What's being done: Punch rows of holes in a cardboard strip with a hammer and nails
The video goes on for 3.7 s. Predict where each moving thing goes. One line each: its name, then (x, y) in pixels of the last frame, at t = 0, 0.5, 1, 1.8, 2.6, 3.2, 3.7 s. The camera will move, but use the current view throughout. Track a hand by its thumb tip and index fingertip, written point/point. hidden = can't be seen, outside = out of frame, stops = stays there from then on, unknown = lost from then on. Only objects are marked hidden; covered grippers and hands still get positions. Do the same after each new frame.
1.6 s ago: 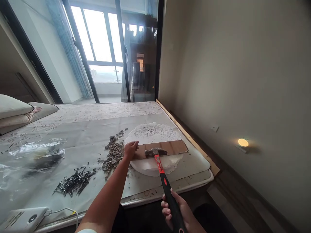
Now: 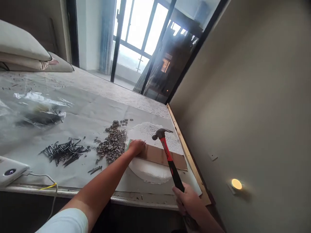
claw hammer with red and black handle: (171, 163) (165, 153) (164, 153) (162, 157) (156, 166) (161, 187) (160, 190)
left hand: (145, 143)/(143, 147) (144, 144)/(142, 148) (143, 145)/(142, 148) (136, 140)/(139, 135) (134, 137)/(137, 133) (109, 148)/(110, 149) (92, 172)/(93, 171)
right hand: (170, 185)/(175, 193) (165, 173)/(172, 179) (162, 175)/(170, 180) (160, 179)/(168, 184) (156, 191)/(163, 193) (161, 214)/(158, 217) (160, 217)/(156, 220)

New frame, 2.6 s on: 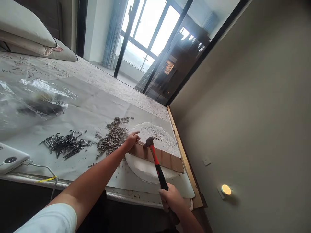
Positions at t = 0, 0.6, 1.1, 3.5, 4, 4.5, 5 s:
claw hammer with red and black handle: (158, 167) (161, 188) (159, 190) (159, 181) (161, 182) (161, 183) (172, 164)
left hand: (138, 136)/(140, 132) (111, 144)/(112, 146) (93, 166)/(94, 166) (150, 139)/(146, 144) (149, 140)/(146, 143) (149, 141)/(145, 146) (148, 143)/(145, 147)
right hand: (157, 190)/(162, 193) (161, 213)/(156, 216) (159, 215)/(154, 218) (154, 208)/(150, 214) (157, 209)/(154, 212) (158, 207)/(154, 212) (170, 187)/(172, 191)

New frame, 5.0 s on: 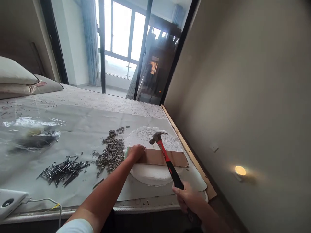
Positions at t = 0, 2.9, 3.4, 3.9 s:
claw hammer with red and black handle: (169, 163) (165, 181) (171, 190) (172, 191)
left hand: (145, 148)/(143, 153) (122, 143)/(121, 145) (108, 175)/(103, 174) (101, 183)/(100, 181)
right hand: (170, 187)/(175, 190) (169, 206)/(176, 213) (178, 215)/(177, 217) (175, 216)/(172, 218)

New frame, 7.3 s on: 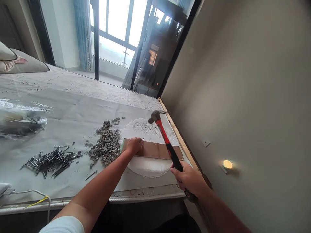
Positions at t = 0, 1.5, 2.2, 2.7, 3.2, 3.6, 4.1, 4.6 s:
claw hammer with red and black handle: (169, 146) (156, 159) (156, 165) (165, 183) (164, 185) (164, 183) (163, 180) (162, 180)
steel nail: (91, 175) (91, 175) (91, 175) (91, 175) (110, 156) (124, 142) (124, 137) (125, 138)
left hand: (142, 142)/(142, 144) (135, 140)/(137, 140) (130, 137)/(131, 136) (104, 156)/(102, 157) unknown
right hand: (168, 170)/(172, 171) (161, 180)/(167, 179) (159, 189)/(163, 192) (169, 211)/(167, 210) (167, 210)/(164, 210) (166, 210)/(162, 210) (163, 210)/(161, 211) (163, 211)/(161, 212)

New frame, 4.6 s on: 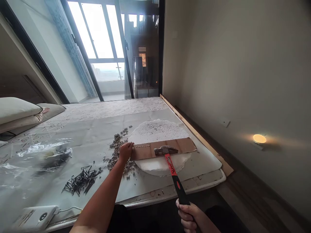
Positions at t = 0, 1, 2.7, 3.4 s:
claw hammer with red and black handle: (174, 176) (171, 171) (144, 158) (145, 158)
right hand: (180, 207)/(180, 208) (178, 199)/(182, 202) (155, 175)/(158, 172) (153, 176)/(158, 173)

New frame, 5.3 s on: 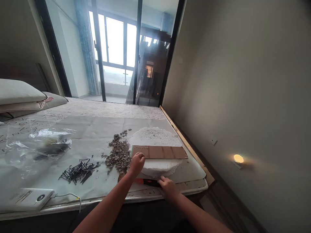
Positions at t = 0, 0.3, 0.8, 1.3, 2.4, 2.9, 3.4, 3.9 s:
left hand: (143, 158)/(144, 161) (150, 162)/(153, 163) (148, 162)/(151, 159) (148, 162)/(151, 158) (149, 162)/(152, 161) stops
right hand: (160, 188)/(159, 185) (160, 155)/(159, 155) (149, 151)/(149, 151) unknown

